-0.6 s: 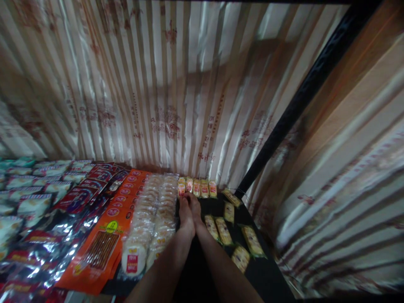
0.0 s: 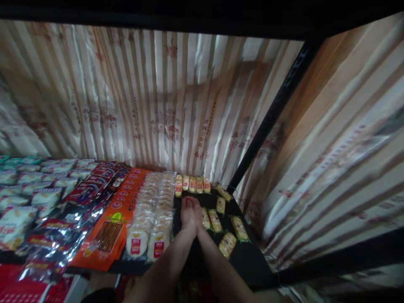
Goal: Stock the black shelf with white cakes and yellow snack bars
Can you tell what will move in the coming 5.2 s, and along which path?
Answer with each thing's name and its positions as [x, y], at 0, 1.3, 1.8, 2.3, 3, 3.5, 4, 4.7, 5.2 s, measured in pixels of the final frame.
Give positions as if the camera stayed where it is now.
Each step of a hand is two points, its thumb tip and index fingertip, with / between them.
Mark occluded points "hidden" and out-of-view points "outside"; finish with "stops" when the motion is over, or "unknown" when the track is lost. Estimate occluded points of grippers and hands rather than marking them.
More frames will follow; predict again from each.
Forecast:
yellow snack bar with red label: hidden hidden hidden outside outside [198, 250] [192, 205] [188, 188] [186, 188]

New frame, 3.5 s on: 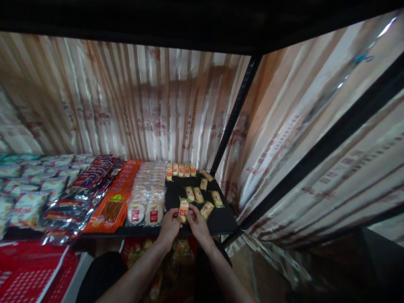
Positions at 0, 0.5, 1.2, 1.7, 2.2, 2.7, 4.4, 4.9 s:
yellow snack bar with red label: [184, 210] [181, 184] [178, 174] stops
left hand: [180, 218]/[183, 211] [180, 189]/[177, 184] [177, 178]/[177, 177] [177, 177]/[177, 176] [175, 177]/[174, 175] [175, 177]/[177, 175] [174, 263]/[175, 256] unknown
right hand: [185, 211]/[185, 207] [181, 186]/[183, 182] [179, 177]/[179, 172] [179, 176]/[179, 174] [179, 178]/[180, 173] [178, 179]/[177, 176] [181, 261]/[176, 252] [176, 256]/[173, 252]

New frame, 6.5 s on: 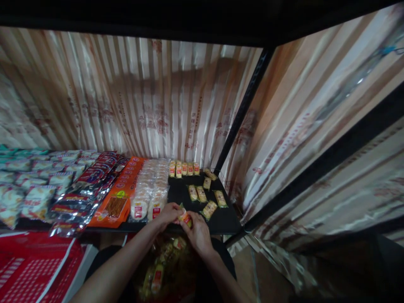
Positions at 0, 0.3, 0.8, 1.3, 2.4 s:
yellow snack bar with red label: [185, 218] [183, 195] [189, 184] [188, 174] [187, 171]
left hand: [185, 210]/[182, 212] [181, 196]/[181, 193] [189, 185]/[186, 185] [186, 176]/[186, 177] [181, 177]/[183, 175]
right hand: [185, 221]/[185, 215] [184, 200]/[183, 197] [189, 188]/[189, 186] [190, 178]/[191, 176] [187, 175]/[188, 173]

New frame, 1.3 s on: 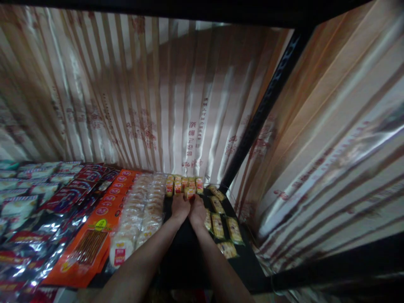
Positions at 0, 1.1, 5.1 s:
left hand: [185, 198]/[186, 197] [179, 198]/[181, 195] outside
right hand: [191, 200]/[192, 196] [186, 194]/[188, 192] outside

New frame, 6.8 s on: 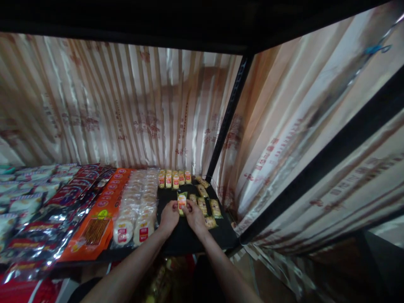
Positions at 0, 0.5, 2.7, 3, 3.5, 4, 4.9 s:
yellow snack bar with red label: [182, 204] [185, 180] [183, 183] stops
right hand: [184, 206]/[183, 202] [188, 183]/[186, 179] [186, 194]/[183, 192] [181, 217]/[178, 214] [157, 281]/[150, 282] [151, 267]/[146, 264] [154, 284]/[153, 287]

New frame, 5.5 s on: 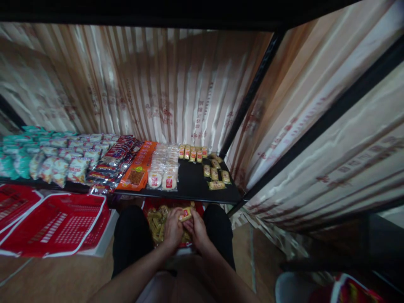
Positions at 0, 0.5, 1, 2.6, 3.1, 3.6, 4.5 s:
yellow snack bar with red label: [185, 215] [185, 205] [190, 175] [183, 156] stops
left hand: [178, 223]/[186, 215] [178, 204]/[186, 203] [189, 180]/[189, 176] unknown
right hand: [191, 209]/[189, 212] [190, 204]/[190, 204] [190, 178]/[191, 176] [191, 162]/[188, 159] stops

